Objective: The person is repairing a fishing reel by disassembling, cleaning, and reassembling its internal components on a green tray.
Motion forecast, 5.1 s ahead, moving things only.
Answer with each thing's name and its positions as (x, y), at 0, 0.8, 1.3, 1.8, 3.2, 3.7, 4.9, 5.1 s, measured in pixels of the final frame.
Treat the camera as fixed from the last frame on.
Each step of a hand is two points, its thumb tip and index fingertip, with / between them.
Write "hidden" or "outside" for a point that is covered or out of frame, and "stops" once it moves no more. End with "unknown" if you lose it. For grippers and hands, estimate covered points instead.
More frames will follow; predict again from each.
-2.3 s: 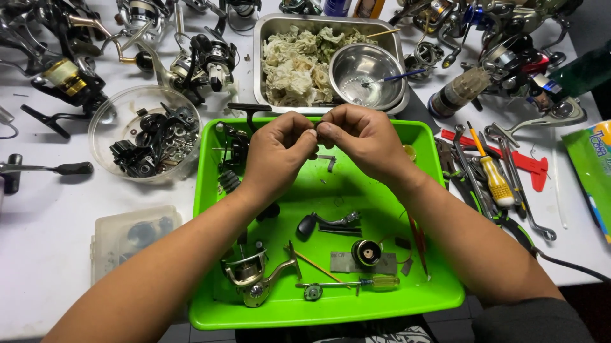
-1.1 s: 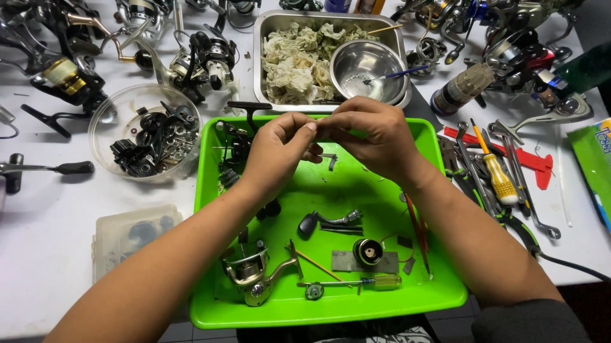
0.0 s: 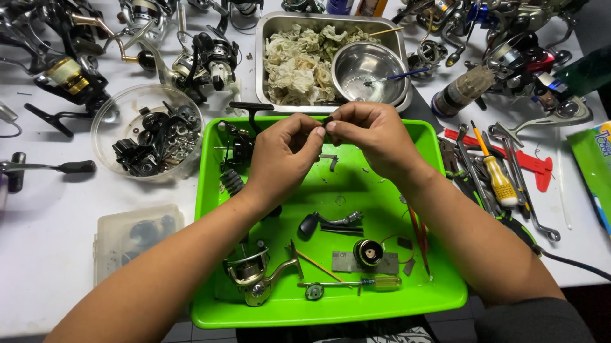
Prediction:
blue-handled small brush: (397, 76) (397, 76) (397, 76) (397, 76) (397, 76) (397, 76) (394, 61) (401, 62)
small metal reel bearing: (325, 123) (326, 118) (325, 122) (326, 125) (325, 121) (314, 120) (331, 139) (332, 136)
left hand: (317, 130)/(322, 131) (319, 130)/(327, 131) (318, 130)/(327, 131) (317, 130)/(326, 135) (323, 128)/(324, 125) (307, 121)/(309, 120) (330, 139)/(332, 122) (330, 137)/(330, 123)
right hand: (328, 126)/(329, 122) (330, 123)/(327, 124) (328, 126)/(326, 125) (329, 132)/(328, 126) (328, 124)/(324, 113) (336, 150)/(324, 134) (403, 63)/(402, 64) (397, 65)/(401, 53)

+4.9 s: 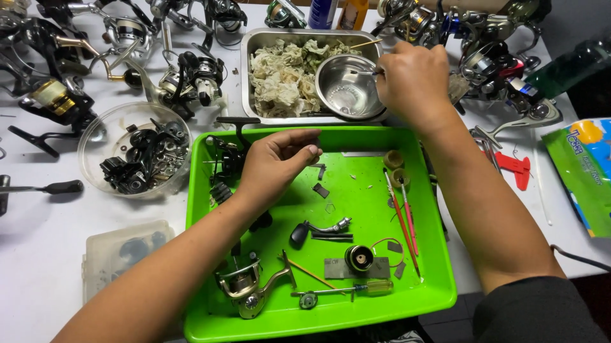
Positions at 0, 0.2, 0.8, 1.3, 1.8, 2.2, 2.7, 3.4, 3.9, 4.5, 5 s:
blue-handled small brush: (376, 72) (382, 73) (385, 75) (393, 57) (377, 68) (379, 77) hidden hidden hidden hidden hidden
small metal reel bearing: (319, 150) (320, 147) (326, 136) (338, 77) (337, 72) (340, 60) (323, 36) (319, 62) (311, 76) (314, 79) hidden
crumpled stained tissue: hidden hidden hidden hidden hidden hidden hidden (293, 88) (301, 83) (311, 95) (307, 92)
left hand: (318, 149)/(319, 133) (318, 147)/(318, 133) (325, 138)/(328, 128) (337, 81)/(341, 59) (329, 76)/(343, 58) (340, 63)/(342, 54) (326, 43)/(331, 24) (289, 84)/(291, 86) (295, 62)/(300, 79) (313, 86)/(316, 76) (306, 78)/(310, 73)
right hand: (385, 74)/(384, 74) (379, 76)/(382, 65) (387, 78)/(390, 71) (390, 61)/(390, 56) (372, 72)/(371, 66) (381, 78)/(382, 77) (325, 43)/(315, 37) (321, 62)/(317, 63) (311, 81)/(311, 65) (316, 80)/(318, 75) (317, 79)/(316, 75)

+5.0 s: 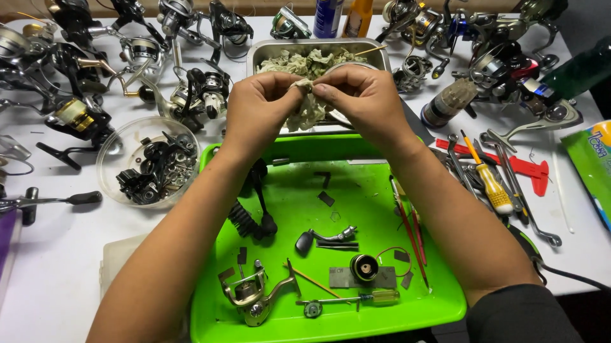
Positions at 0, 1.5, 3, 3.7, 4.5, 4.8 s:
left hand: (304, 89)/(308, 84) (312, 96)/(316, 77) (295, 93)/(303, 78) (302, 87)/(304, 79) (301, 85)/(302, 74) (290, 90)/(295, 82)
right hand: (315, 90)/(314, 86) (318, 89)/(318, 93) (315, 93)/(308, 87) (303, 98)/(304, 85) (313, 89)/(316, 86) (317, 87)/(322, 88)

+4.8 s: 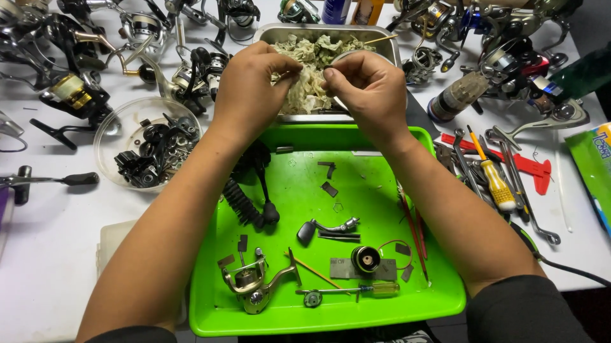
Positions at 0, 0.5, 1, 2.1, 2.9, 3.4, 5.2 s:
small metal reel bearing: hidden (357, 156) (379, 261) (371, 256) (368, 255) (367, 257) hidden
crumpled stained tissue: (301, 90) (307, 112) stops
left hand: (296, 75)/(302, 67) (295, 78)/(295, 61) (293, 72)/(293, 56) (295, 69)/(294, 57) (299, 71)/(301, 60) (300, 72)/(301, 60) unknown
right hand: (326, 73)/(331, 74) (359, 162)/(362, 158) (384, 268)/(389, 265) (381, 264)/(382, 258) (375, 264)/(373, 254) (368, 261)/(384, 263) (366, 251)/(382, 262)

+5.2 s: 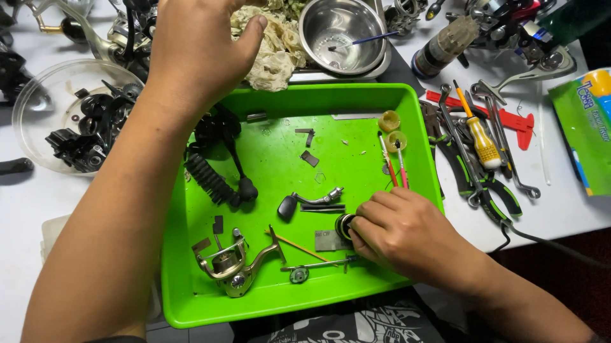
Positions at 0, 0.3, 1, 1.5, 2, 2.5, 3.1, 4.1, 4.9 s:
right hand: (349, 223)/(366, 233) (353, 232)/(362, 230) (359, 243)/(358, 227) (382, 170)/(370, 157) (302, 44)/outside outside/(248, 4) (251, 38)/(261, 31) outside (393, 138)/(376, 123)

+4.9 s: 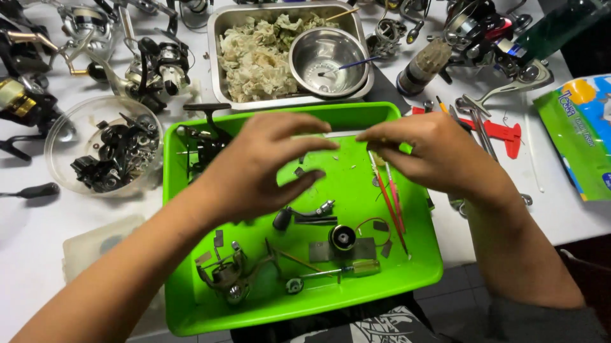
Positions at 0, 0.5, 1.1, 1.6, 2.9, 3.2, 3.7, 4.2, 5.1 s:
crumpled stained tissue: (262, 80) (262, 80) (262, 80) (262, 80) (262, 80) (262, 80) (262, 80) (273, 76) (266, 61)
small metal ring: (325, 89) (325, 89) (324, 86) (323, 85) (319, 51) (314, 40) (315, 49) (321, 48) (267, 43)
left hand: (322, 175)/(334, 149) (318, 200)/(336, 200) (323, 188)/(333, 185) (319, 187)/(331, 183) (311, 184)/(324, 184) (308, 183)/(314, 188) (307, 172)/(317, 164) (268, 65)/(272, 59) (257, 41)/(264, 35)
right hand: (374, 150)/(358, 138) (358, 65)/(352, 65) (336, 89)/(334, 86) (324, 88)/(323, 81) (320, 57)/(319, 55) (320, 56)/(318, 52) (326, 58)/(320, 52) (332, 57)/(323, 53) (279, 46)/(269, 35)

